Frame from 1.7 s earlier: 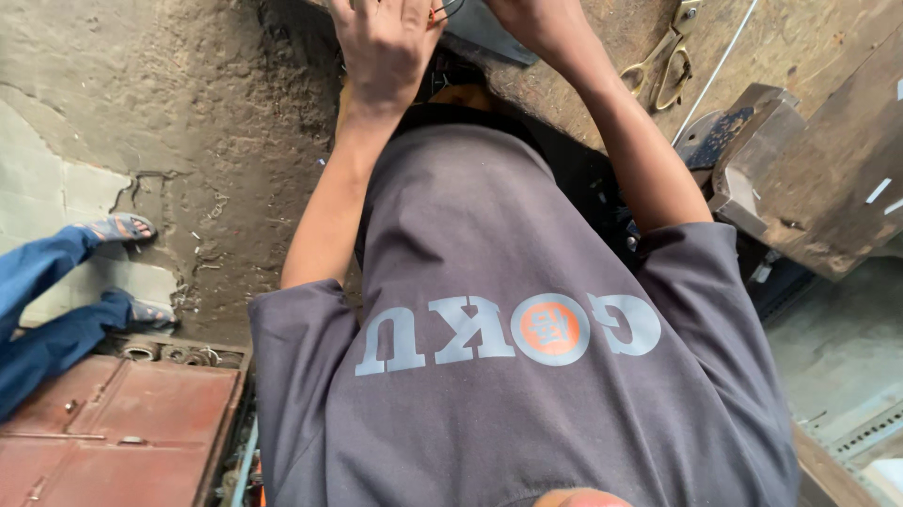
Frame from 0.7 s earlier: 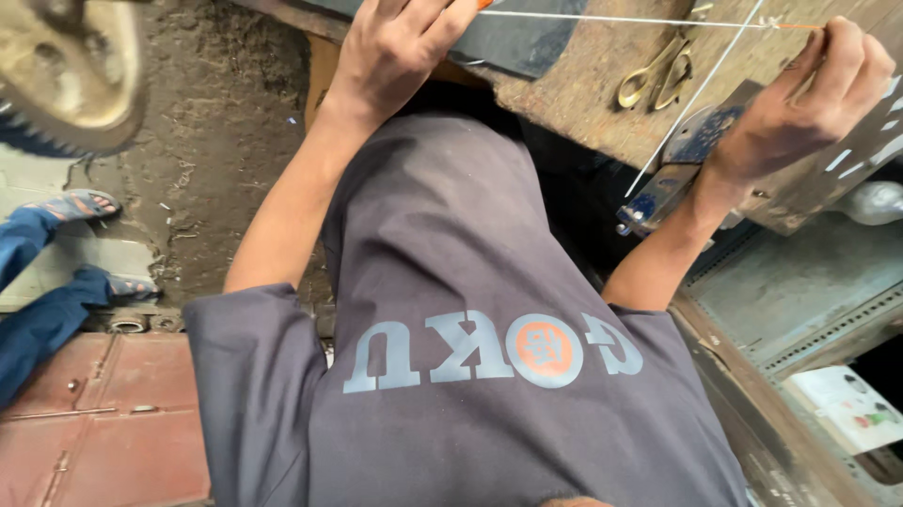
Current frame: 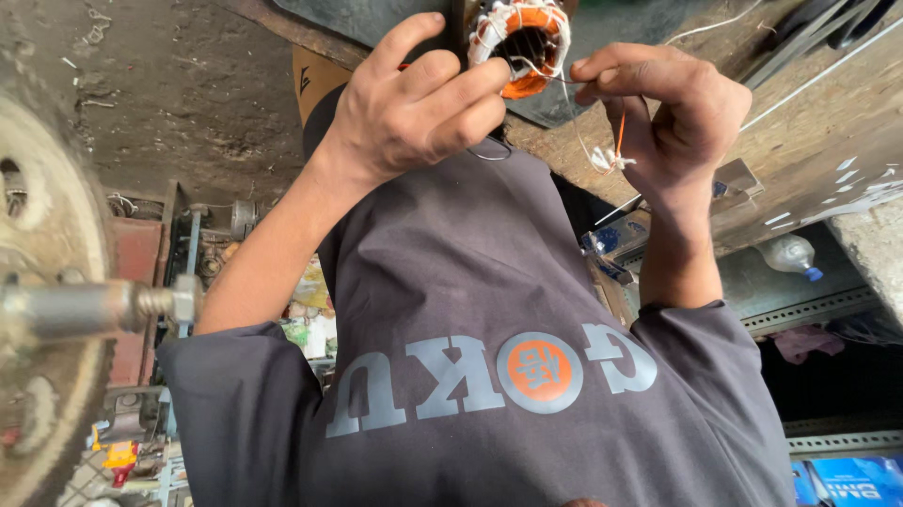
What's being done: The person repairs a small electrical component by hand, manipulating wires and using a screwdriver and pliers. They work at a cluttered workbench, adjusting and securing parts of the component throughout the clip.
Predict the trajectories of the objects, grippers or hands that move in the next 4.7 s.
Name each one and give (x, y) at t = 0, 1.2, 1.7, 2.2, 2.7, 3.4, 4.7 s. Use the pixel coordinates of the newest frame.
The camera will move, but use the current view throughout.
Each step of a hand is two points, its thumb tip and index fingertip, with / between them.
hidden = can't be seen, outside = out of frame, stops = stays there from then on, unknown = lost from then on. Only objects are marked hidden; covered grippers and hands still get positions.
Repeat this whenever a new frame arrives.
small motor stator with copper windings: (518, 42) (528, 34) (530, 58) (517, 44) (513, 41) (519, 36) outside
white lacing thread with copper wire needle: (583, 138) (537, 72) (553, 114) (565, 146) (576, 81) (537, 129) (566, 75)
left hand: (468, 89)/(484, 98) (483, 113)/(477, 121) (504, 104)/(514, 91) (501, 88)/(499, 79) (508, 89)/(504, 79) (511, 97)/(510, 79) (502, 50)/(508, 37)
right hand: (614, 73)/(618, 75) (561, 80)/(569, 85) (523, 147)/(519, 156) (578, 122)/(558, 106) (591, 13)/outside (544, 43)/(551, 33) (619, 6)/(610, 5)

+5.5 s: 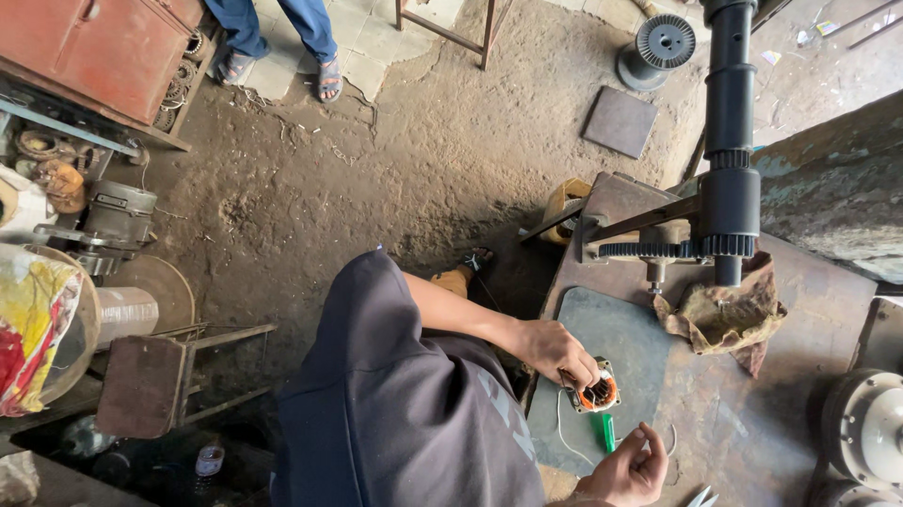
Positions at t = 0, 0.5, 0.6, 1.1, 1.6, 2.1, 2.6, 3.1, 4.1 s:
small motor stator with copper windings: (595, 387) (594, 404) (599, 400) (630, 399) (633, 406) (637, 411) (635, 411) (634, 413) (627, 409)
white lacing thread with copper wire needle: (563, 437) (558, 452) (563, 446) (637, 434) (629, 419) (651, 438) hidden hidden hidden
left hand: (566, 389)/(574, 388) (565, 402)/(575, 402) (573, 400)/(583, 401) (591, 390)/(603, 396) (597, 397)/(635, 401) (601, 396)/(643, 404) (599, 399)/(640, 411) (601, 402)/(638, 413) (597, 400)/(632, 408)
right hand: (636, 433)/(643, 429) (629, 447)/(638, 440) (635, 444)/(643, 438) (649, 446)/(658, 443) (624, 437)/(633, 426) (622, 439)/(631, 428) (632, 436)/(640, 423) (624, 439)/(630, 428) (620, 432)/(627, 427)

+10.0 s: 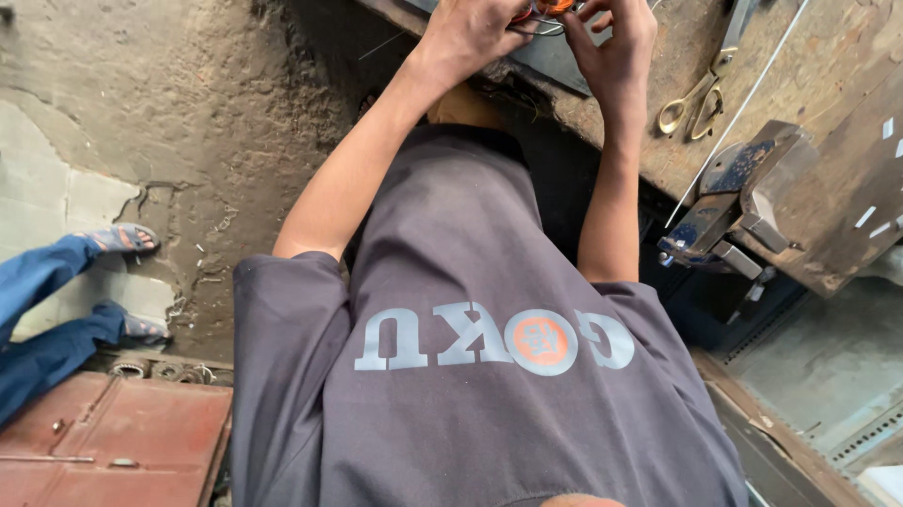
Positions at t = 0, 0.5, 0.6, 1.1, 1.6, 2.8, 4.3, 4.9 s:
white lacing thread with copper wire needle: hidden hidden outside outside (515, 48) (544, 22) (578, 27) outside
right hand: (568, 5)/outside (543, 9)/(548, 4) (540, 8)/(540, 8) (530, 6)/(526, 10) (541, 13)/(541, 12) outside (614, 75)/(611, 71) outside

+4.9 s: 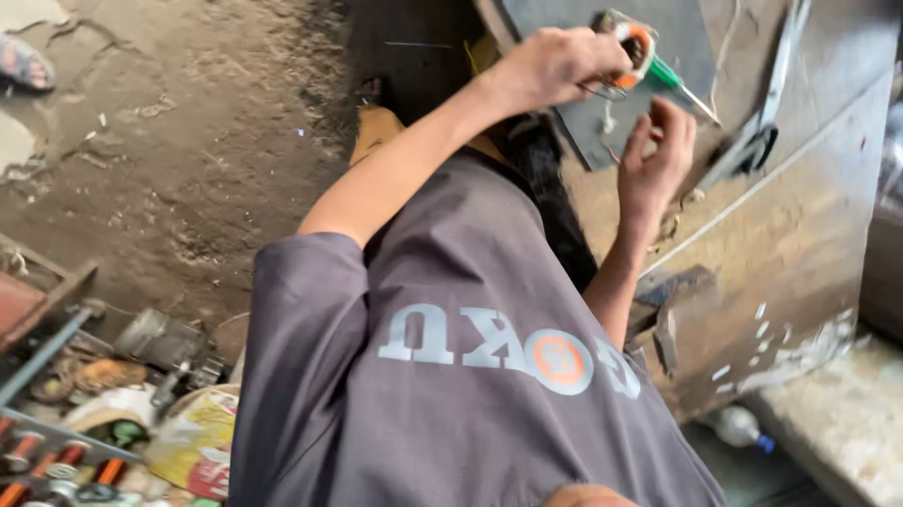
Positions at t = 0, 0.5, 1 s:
small motor stator with copper windings: (624, 48) (636, 44) (648, 41)
white lacing thread with copper wire needle: (608, 118) (624, 108) (640, 97)
right hand: (648, 119)/(657, 104) (643, 72)/(666, 67) (666, 52)/(662, 48)

